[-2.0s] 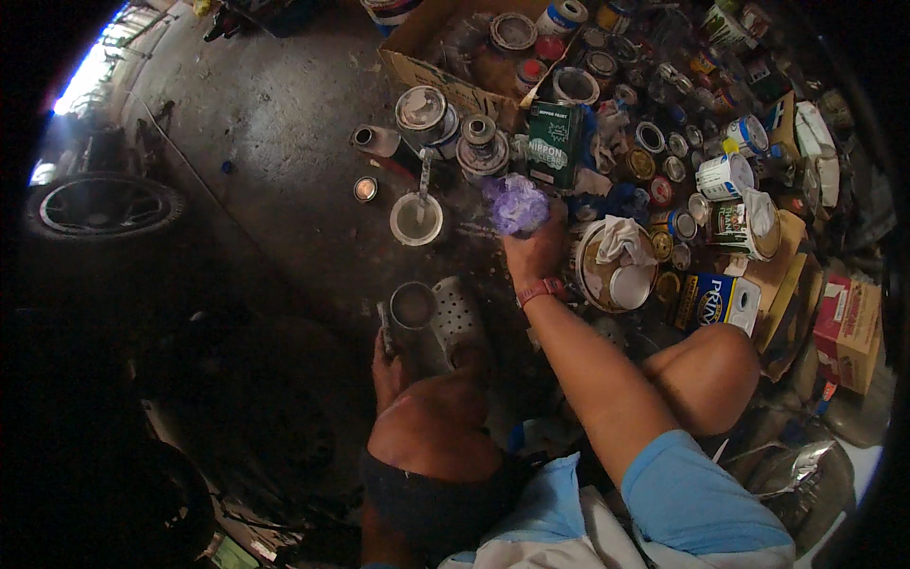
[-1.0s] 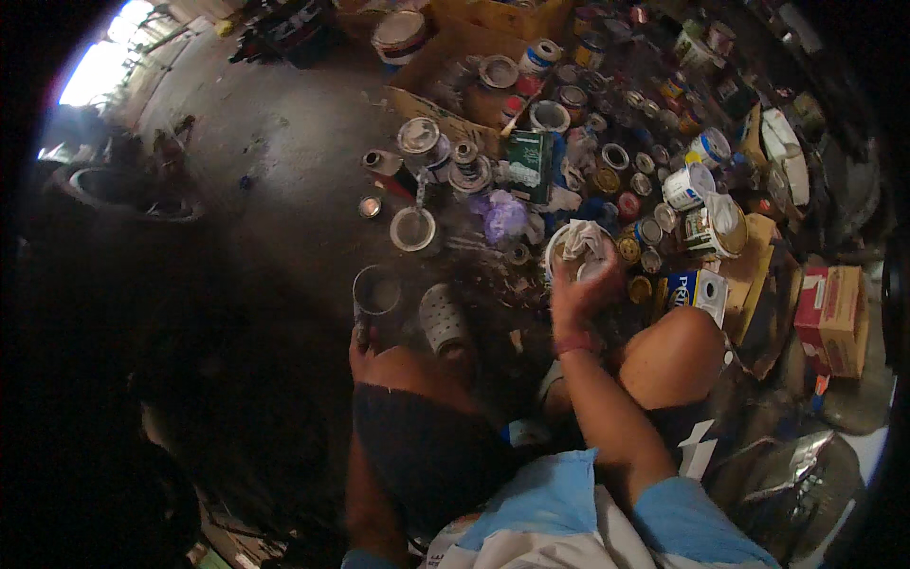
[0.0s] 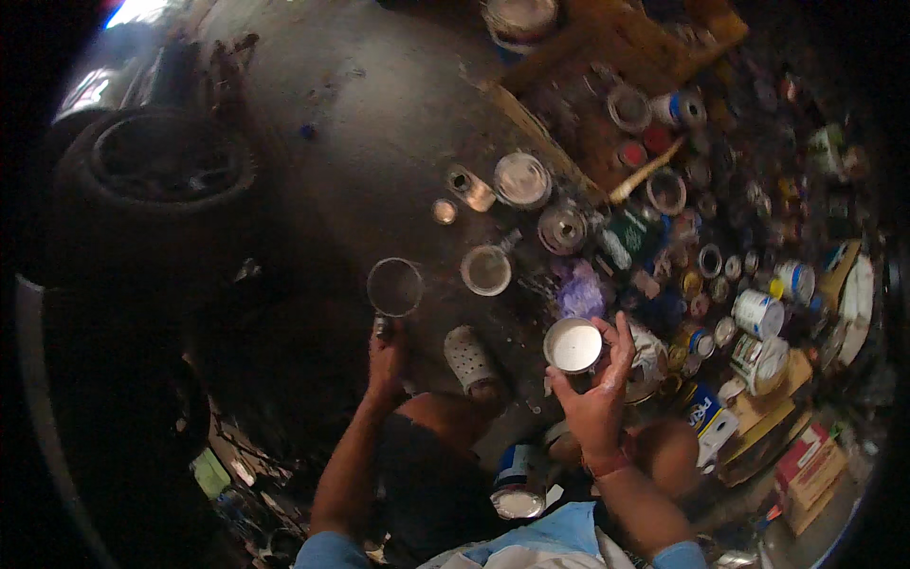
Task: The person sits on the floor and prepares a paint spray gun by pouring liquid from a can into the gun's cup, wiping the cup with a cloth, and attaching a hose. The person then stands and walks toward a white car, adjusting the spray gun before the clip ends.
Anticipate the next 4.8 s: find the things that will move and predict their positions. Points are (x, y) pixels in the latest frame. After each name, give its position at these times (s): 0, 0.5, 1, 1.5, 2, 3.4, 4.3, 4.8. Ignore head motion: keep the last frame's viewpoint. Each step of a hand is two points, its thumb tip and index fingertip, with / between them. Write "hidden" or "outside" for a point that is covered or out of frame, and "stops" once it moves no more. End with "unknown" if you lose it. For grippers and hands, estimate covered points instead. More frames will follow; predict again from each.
metal paint spray gun with cup: (388, 303) (249, 237) (107, 125) (132, 68) (121, 41) hidden hidden hidden
round white spray cup lid: (573, 346) (256, 395) hidden hidden hidden hidden hidden hidden
left hand: (397, 322)/(401, 321) (239, 283)/(248, 260) (95, 178)/(109, 164) (123, 74)/(132, 84) unknown
right hand: (552, 374)/(616, 319) (238, 512)/(70, 178) unknown

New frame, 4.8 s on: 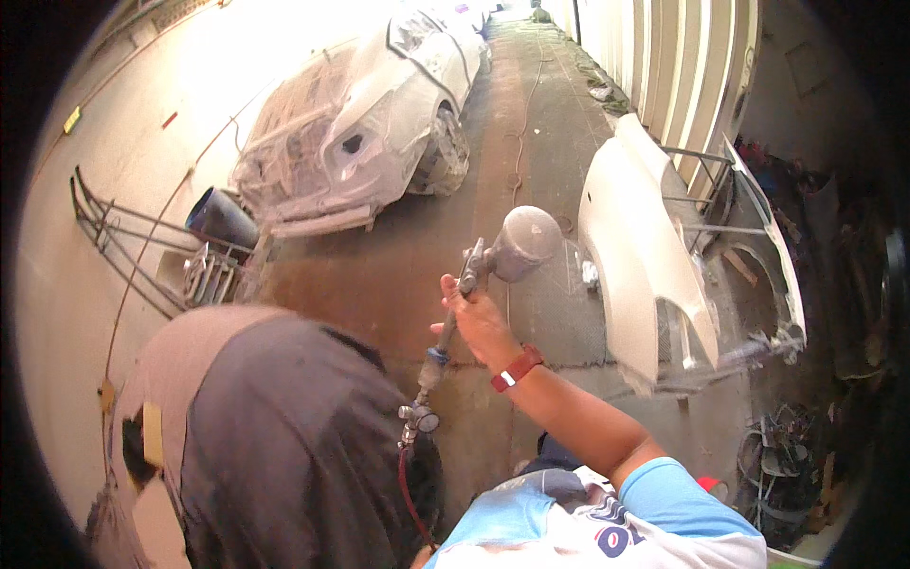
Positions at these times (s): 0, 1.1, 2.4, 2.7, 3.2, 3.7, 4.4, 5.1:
metal paint spray gun with cup: (476, 267) (532, 86) (564, 47) (569, 44) (557, 23) (547, 17) (537, 8) (539, 8)
round white spray cup lid: (532, 232) (559, 80) (575, 43) (579, 40) (567, 19) (555, 13) (544, 4) (545, 3)
red air hose: (405, 494) (417, 190) (486, 78) (497, 68) (501, 58) (497, 45) (497, 41) (498, 26)
left hand: (443, 528)/(442, 534) (414, 222)/(413, 230) (474, 87)/(473, 91) (486, 73)/(484, 78) (494, 60)/(493, 64) (491, 47)/(490, 50) (497, 41)/(495, 44) (495, 25)/(494, 28)
right hand: (442, 279)/(456, 269) (519, 83)/(525, 88) (560, 45)/(564, 49) (565, 41)/(568, 46) (552, 22)/(557, 25) (543, 16)/(547, 18) (533, 8)/(536, 9) (536, 7)/(538, 9)

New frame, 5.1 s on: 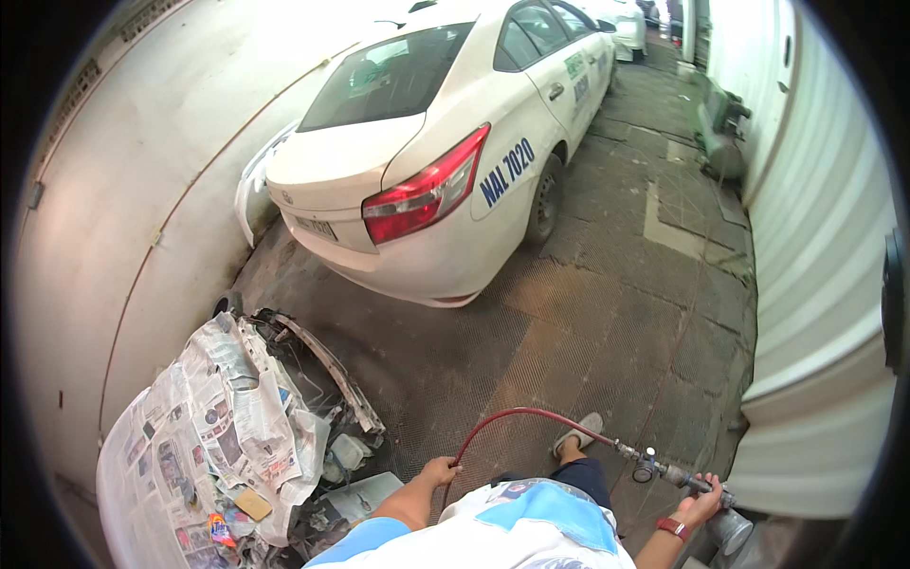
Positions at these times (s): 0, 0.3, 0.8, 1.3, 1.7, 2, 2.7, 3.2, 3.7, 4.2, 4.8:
metal paint spray gun with cup: (715, 499) (760, 344) (742, 207) (742, 165) (736, 130) (722, 106) (707, 66) (698, 55) (700, 50) (694, 38) (684, 28)
round white spray cup lid: (739, 539) (798, 366) (774, 217) (765, 170) (754, 130) (738, 104) (720, 66) (709, 53) (709, 49) (702, 37) (692, 25)
red air hose: (509, 413) (551, 345) (573, 237) (610, 170) (622, 147) (619, 124) (632, 89) (636, 80) (643, 64) (647, 59) (644, 47)
left hand: (463, 467)/(457, 464) (510, 412)/(503, 414) (550, 272)/(545, 280) (585, 179)/(582, 184) (599, 146)/(596, 151) (598, 121)/(595, 125) (621, 88)/(619, 91) (626, 78)/(624, 81) (632, 61)/(629, 64) (640, 56)/(637, 58) (637, 45)/(635, 47)
right hand: (720, 476)/(718, 474) (756, 323)/(753, 327) (733, 197)/(740, 207) (735, 157)/(742, 166) (729, 124)/(735, 132) (716, 101)/(724, 109) (701, 63)/(707, 68) (693, 52)/(699, 56) (697, 47)/(701, 52) (695, 35)/(695, 40) (686, 24)/(686, 28)

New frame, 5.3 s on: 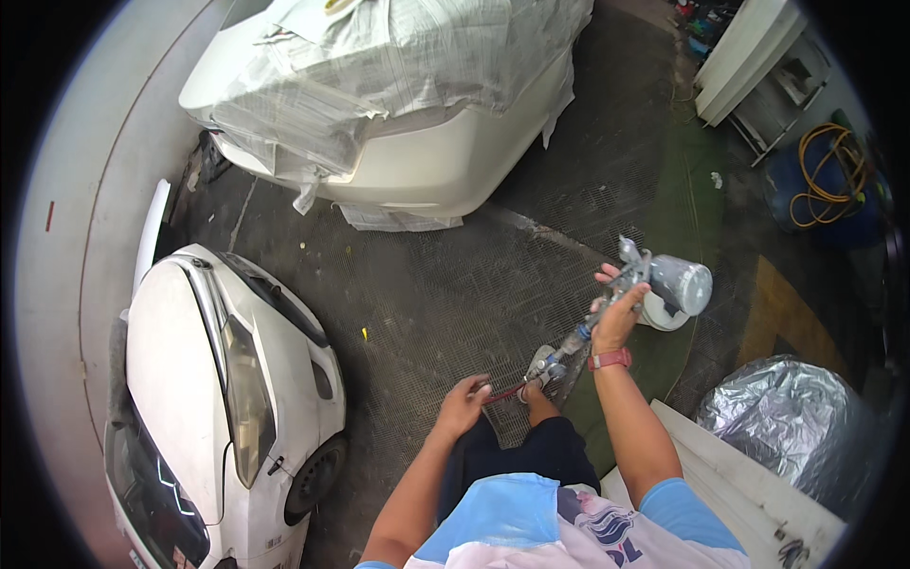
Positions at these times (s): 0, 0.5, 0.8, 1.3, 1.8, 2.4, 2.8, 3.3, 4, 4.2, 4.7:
metal paint spray gun with cup: (634, 273) (511, 260) (484, 275) (475, 277) (484, 275) (485, 275) (479, 269) (470, 253) (449, 250) (456, 247) (460, 255)
round white spray cup lid: (695, 289) (541, 237) (497, 248) (485, 246) (495, 243) (496, 241) (495, 238) (490, 233) (469, 225) (475, 224) (480, 231)
red air hose: (500, 394) (510, 336) (509, 333) (514, 344) (506, 346) (505, 350) (503, 350) (490, 339) (479, 344) (479, 339) (484, 347)
left hand: (488, 390)/(484, 378) (520, 317)/(521, 309) (508, 315)/(509, 308) (501, 309)/(503, 304) (508, 304)/(510, 303) (509, 305)/(512, 303) (502, 300)/(504, 297) (478, 295)/(477, 290) (462, 300)/(458, 295) (461, 299)/(458, 294) (468, 291)/(473, 287)
right hand: (650, 286)/(626, 265) (519, 269)/(506, 249) (491, 281)/(479, 268) (480, 281)/(470, 271) (488, 276)/(477, 269) (488, 272)/(482, 281) (484, 268)/(476, 271) (469, 257)/(469, 247) (451, 251)/(444, 251) (455, 249)/(451, 247) (460, 259)/(457, 252)

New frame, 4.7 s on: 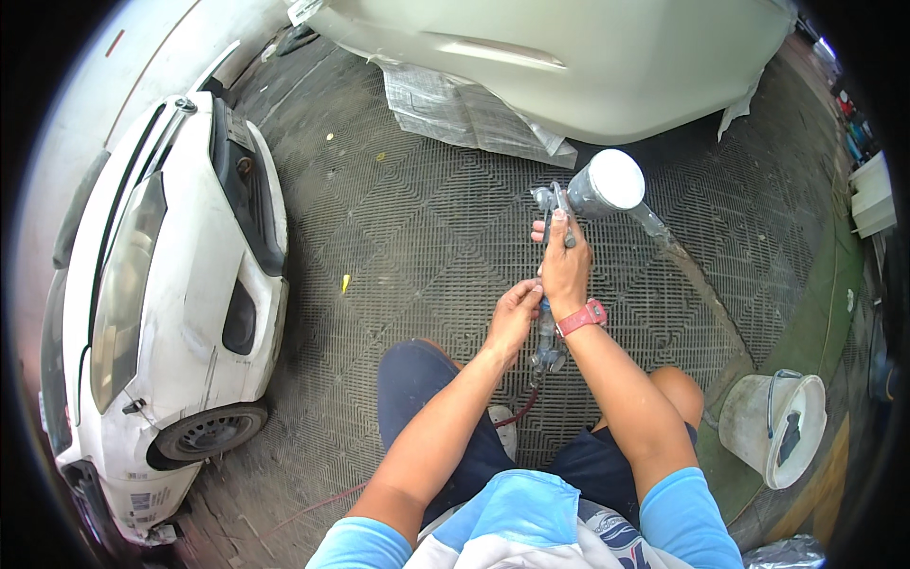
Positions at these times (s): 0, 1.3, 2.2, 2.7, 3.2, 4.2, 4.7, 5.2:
metal paint spray gun with cup: (559, 208) (554, 212) (681, 268) (774, 287) (736, 282) (799, 273) (848, 270) hidden
round white spray cup lid: (617, 179) (613, 181) (771, 235) (843, 300) (823, 255) (878, 263) hidden hidden
red air hose: (520, 411) (511, 412) (588, 446) (613, 445) (641, 458) (655, 469) (643, 465) (668, 476)
left hand: (538, 288)/(549, 285) (536, 290)/(550, 289) (645, 357)/(647, 358) (711, 352)/(712, 362) (672, 367)/(670, 364) (662, 321)/(671, 315) (654, 313)/(661, 309) (653, 307)/(660, 302)
right hand: (558, 212)/(553, 204) (555, 216)/(544, 209) (713, 282)/(660, 254) (800, 305)/(776, 263) (778, 298)/(719, 247) (839, 295)/(786, 228) (873, 297)/(839, 235) unknown

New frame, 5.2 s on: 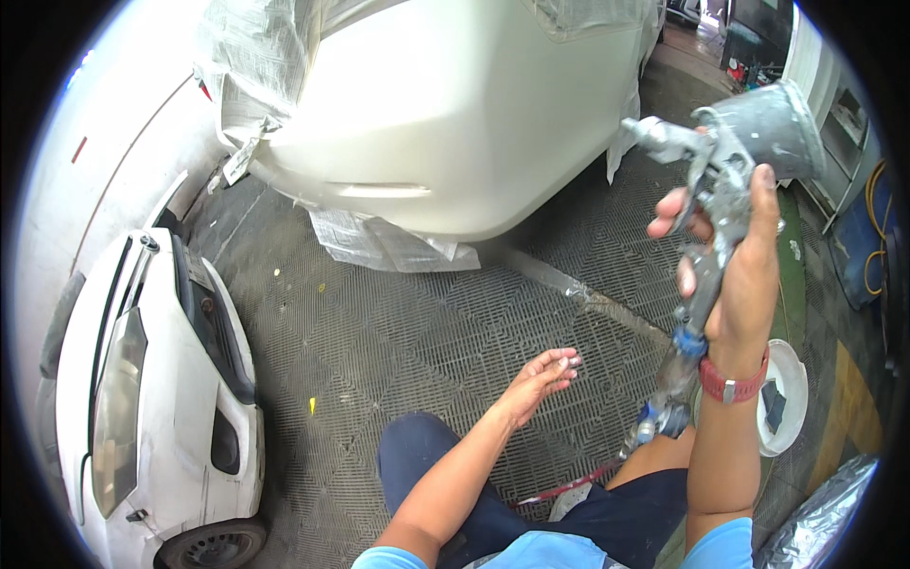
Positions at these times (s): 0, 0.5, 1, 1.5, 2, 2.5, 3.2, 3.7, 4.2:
metal paint spray gun with cup: (719, 171) (713, 99) (714, 161) (686, 265) (561, 339) (654, 301) (611, 318) (511, 293) (631, 277)
round white spray cup lid: (803, 128) (787, 63) (782, 104) (767, 244) (620, 287) (729, 286) (703, 291) (617, 231) (742, 246)
red air hose: (562, 488) (556, 474) (551, 487) (545, 466) (574, 462) (557, 463) (539, 472) (491, 478) (489, 495)
left hand: (565, 360)/(575, 353) (561, 354)/(572, 349) (556, 354)/(567, 348) (477, 427)/(465, 395) (420, 503)/(401, 484) (426, 506)/(409, 485) (430, 504)/(415, 484) (435, 491)/(422, 468) (431, 473)/(419, 450)
right hand: (769, 169)/(688, 158) (762, 96)/(673, 100) (763, 155)/(671, 139) (711, 266)/(672, 242) (578, 349)/(548, 317) (675, 307)/(631, 294) (636, 337)/(601, 300) (533, 305)/(491, 310) (659, 283)/(632, 247)

